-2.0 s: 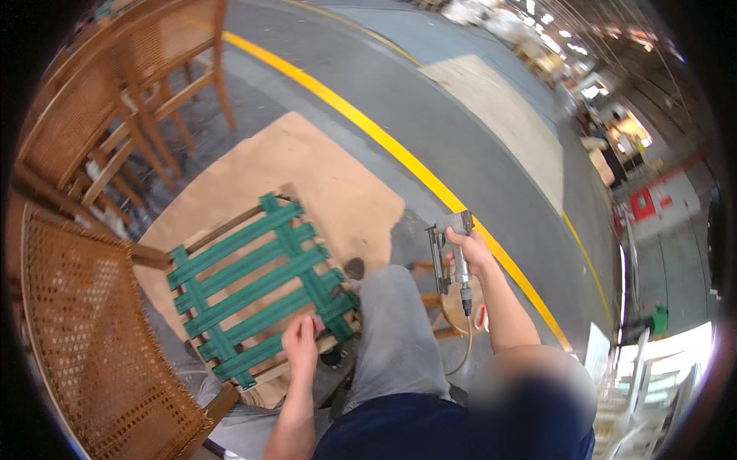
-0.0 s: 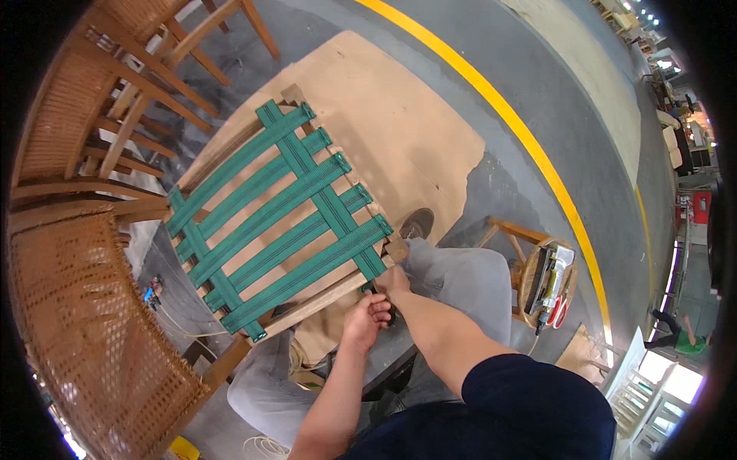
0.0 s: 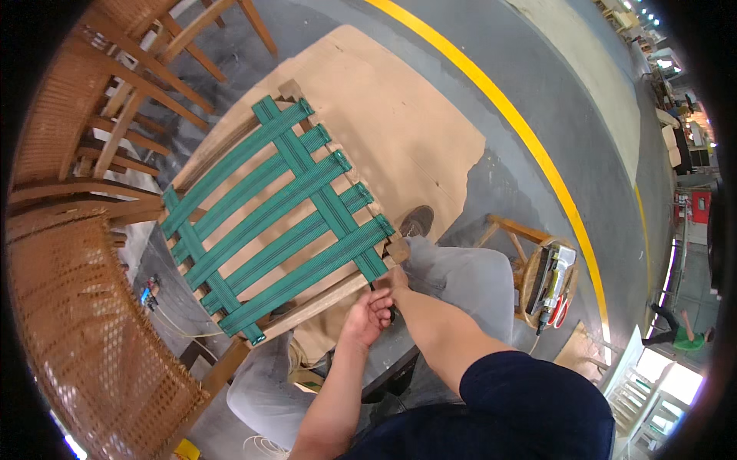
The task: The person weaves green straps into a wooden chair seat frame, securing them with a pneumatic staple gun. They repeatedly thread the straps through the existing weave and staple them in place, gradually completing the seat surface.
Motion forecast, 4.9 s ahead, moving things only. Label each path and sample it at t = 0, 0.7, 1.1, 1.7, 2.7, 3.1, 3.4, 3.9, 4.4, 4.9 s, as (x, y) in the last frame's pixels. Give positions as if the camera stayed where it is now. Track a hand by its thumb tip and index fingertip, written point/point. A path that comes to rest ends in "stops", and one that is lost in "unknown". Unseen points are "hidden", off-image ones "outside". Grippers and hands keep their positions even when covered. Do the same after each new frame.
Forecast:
pneumatic staple gun: (550, 282) (550, 282) (550, 282) (532, 283) (391, 323) (385, 323) (374, 331) (413, 355) (407, 354) (372, 343)
wooden cane-back chair with webbed seat: (240, 236) (236, 235) (242, 227) (224, 239) (216, 279) (216, 276) (217, 278) (212, 283) stops
long green webbing strap: (380, 287) (371, 308) (367, 285) (363, 292) (382, 269) (384, 267) (385, 265) (379, 276) (352, 313) (347, 302)
left hand: (372, 292)/(382, 292) (355, 272)/(366, 268) (341, 254)/(352, 254) (331, 253)/(343, 252) (344, 250)/(350, 243) (361, 255)/(355, 253) (363, 255)/(361, 254) (370, 281)/(367, 289) (348, 275)/(356, 281) (341, 252)/(349, 260)
right hand: (369, 274)/(378, 267) (357, 284)/(370, 276) (364, 326)/(365, 309) (526, 287)/(536, 281) (390, 300)/(396, 300) (386, 299)/(396, 301) (379, 308)/(386, 308) (417, 297)/(420, 294) (400, 298)/(405, 295) (382, 292)/(389, 291)

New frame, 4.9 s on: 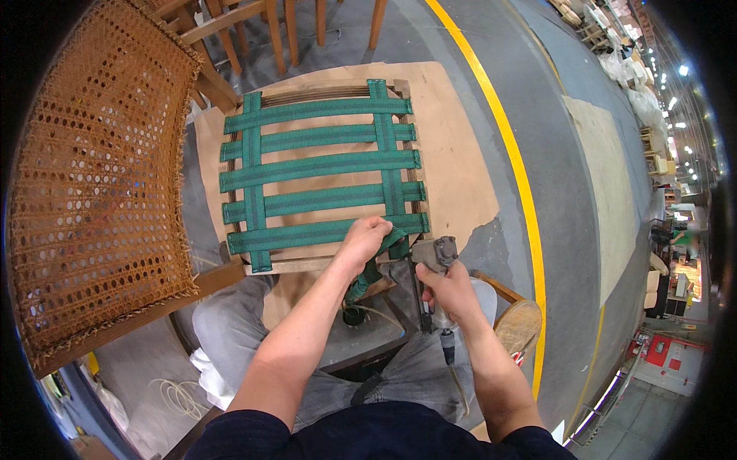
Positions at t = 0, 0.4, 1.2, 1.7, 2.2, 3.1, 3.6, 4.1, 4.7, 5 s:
pneumatic staple gun: (435, 279) (427, 282) (432, 287) (524, 334) (519, 330) stops
red-handled scissors: (518, 355) (518, 355) hidden hidden (506, 359) (485, 277) (414, 262) (532, 349) (518, 351) (518, 351)
long green webbing strap: (371, 267) (369, 265) (371, 265) (380, 280) (375, 296) (377, 285) (364, 303) (374, 321) (498, 319) (423, 305)
left hand: (390, 223)/(391, 233) (391, 221)/(392, 231) (394, 220)/(395, 229) (382, 269)/(385, 272) (382, 286)/(386, 285) (385, 237)/(394, 238) (379, 253)/(387, 248) (370, 303)/(377, 273) (488, 355)/(503, 321) (395, 334)/(384, 306)
right hand: (417, 265)/(419, 270) (407, 269)/(412, 273) (419, 272)/(423, 274) (535, 312)/(526, 313) (514, 329)/(512, 331) (474, 293)/(488, 266) (418, 264)/(413, 244) (524, 345)/(535, 342) (441, 342)/(444, 314) (485, 306)/(469, 303)

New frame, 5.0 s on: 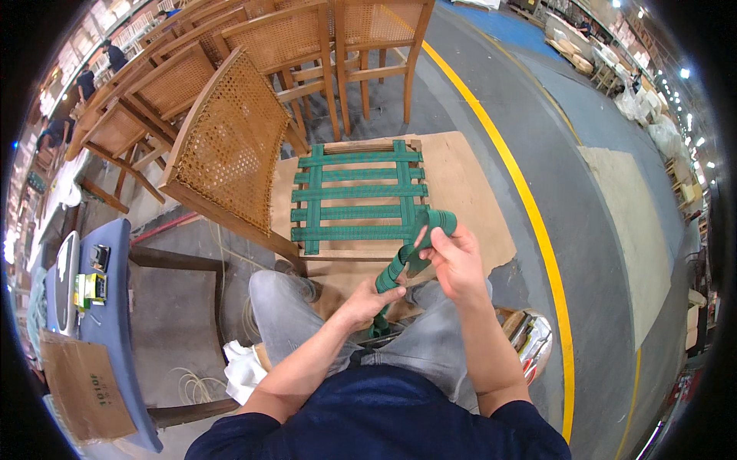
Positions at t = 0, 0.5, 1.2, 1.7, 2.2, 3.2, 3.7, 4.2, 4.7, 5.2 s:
wooden cane-back chair with webbed seat: (320, 198) (320, 198) (320, 198) (320, 198) (326, 201) (334, 228) (330, 226) (332, 228) (340, 222) (335, 217)
long green webbing strap: (415, 251) (370, 267) (402, 259) (350, 281) (350, 291) (371, 298) (364, 276) (369, 264) (380, 248) (369, 237)
left hand: (399, 290)/(395, 275) (375, 260)/(383, 244) (382, 338)/(389, 320) (339, 256)/(350, 251) (344, 282)/(352, 275) (364, 278)/(364, 277) (358, 285)/(360, 271) (364, 239)/(368, 237) (365, 240)/(370, 237) (365, 203)/(372, 201)
right hand: (444, 227)/(433, 225) (415, 292)/(404, 297) (416, 221)/(413, 219) (358, 302)/(357, 302) (373, 264)/(366, 253) (390, 274)/(396, 276) (380, 255)/(381, 257) (384, 228)/(389, 230) (383, 223)/(386, 223) (391, 185)/(392, 182)

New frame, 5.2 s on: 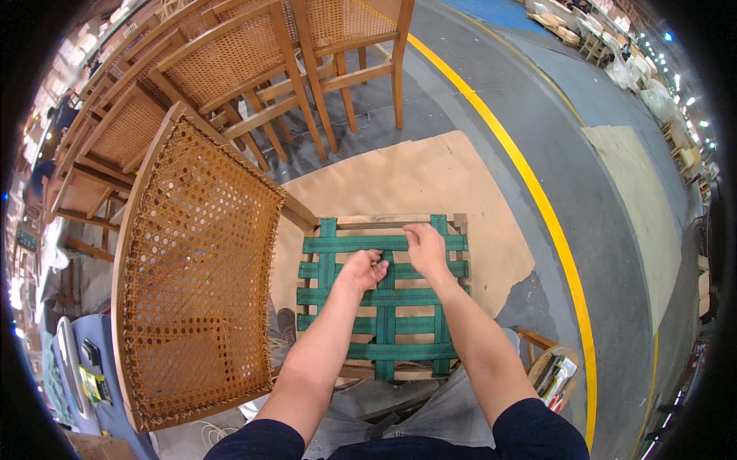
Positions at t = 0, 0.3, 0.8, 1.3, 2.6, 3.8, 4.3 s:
pneumatic staple gun: (556, 381) (556, 381) (556, 381) (556, 381) (556, 381) (574, 309) (420, 235)
long green webbing strap: (386, 293) (386, 291) (398, 284) (396, 287) (393, 296) (397, 299) (396, 305)
left hand: (377, 254)/(385, 249) (372, 248)/(374, 248) (388, 229)/(390, 229) (391, 230)/(392, 237) (395, 243)/(389, 221) (402, 239)/(397, 216) (401, 241)/(396, 217)
right hand: (407, 234)/(407, 227) (389, 234)/(393, 232) (401, 228)/(403, 225) (401, 236)/(402, 231) (522, 276)/(524, 269) (571, 288)/(574, 284) (403, 208)/(411, 218)

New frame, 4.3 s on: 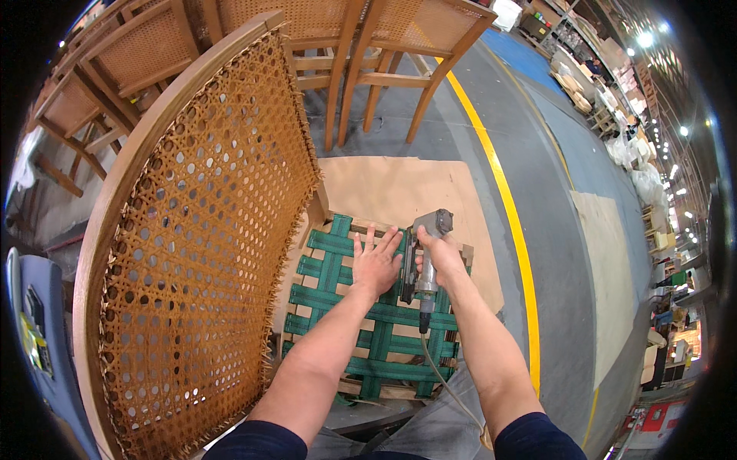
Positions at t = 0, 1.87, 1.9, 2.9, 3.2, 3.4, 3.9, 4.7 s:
pneumatic staple gun: (425, 255) (422, 263) (425, 266) (510, 418) (502, 415) (493, 446) stops
wooden cane-back chair with webbed seat: (328, 305) (328, 305) (328, 305) (328, 305) (326, 298) (339, 298) (342, 296) (334, 292)
long green webbing strap: (383, 320) (388, 326) (388, 326) (351, 372) (352, 369) (367, 365) (364, 381) (345, 383)
left hand: (400, 256)/(400, 231) (392, 252)/(390, 248) (393, 253)/(391, 248) (353, 373)/(346, 376) (361, 374)/(355, 370) (372, 370)/(366, 364) (375, 366)/(371, 367) (347, 394)/(349, 397)
right hand: (419, 226)/(421, 236) (413, 240)/(417, 251) (415, 240)/(419, 251) (519, 401)/(506, 404) (511, 406)/(512, 412) (516, 420)/(523, 421) (494, 427)/(495, 420) (350, 372)/(357, 369)

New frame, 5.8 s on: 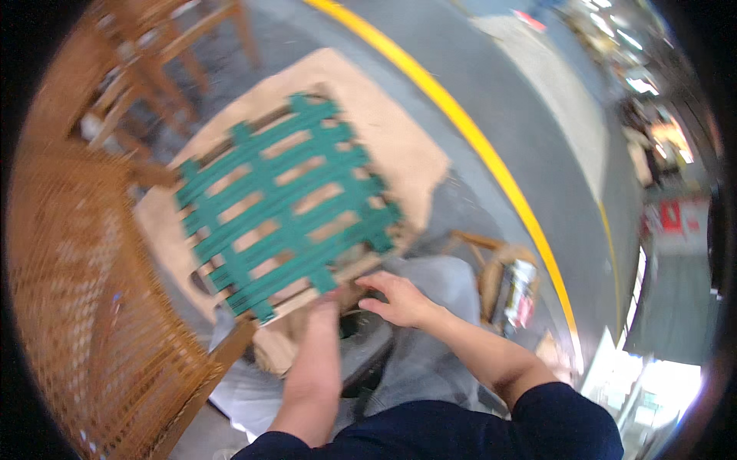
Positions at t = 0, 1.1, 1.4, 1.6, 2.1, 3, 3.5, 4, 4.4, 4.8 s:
pneumatic staple gun: (516, 293) (463, 302) (375, 303) (371, 304) (363, 310) (404, 305) (381, 304) (369, 302) (359, 307) (494, 278)
wooden cane-back chair with webbed seat: (248, 221) (245, 228) (243, 233) (239, 239) stops
long green webbing strap: (324, 282) (342, 263) (347, 261) (346, 262) (346, 258) (349, 277) (320, 305) (320, 299) (318, 305) (311, 308)
left hand: (311, 261)/(316, 260) (317, 256)/(323, 246) (319, 252)/(327, 243) (336, 253)/(342, 248) (338, 255)/(340, 250) (345, 291)/(343, 297) (309, 265)/(321, 268) (309, 250)/(324, 254) (309, 251)/(323, 253) (315, 266)/(320, 267)
right hand: (372, 307)/(369, 285) (446, 297)/(449, 287) (350, 298)/(355, 297) (347, 297)/(352, 296) (337, 303)/(346, 306) (378, 291)/(385, 289) (353, 293)/(359, 294) (340, 293)/(350, 296) (331, 299)/(342, 300) (492, 259)/(489, 257)

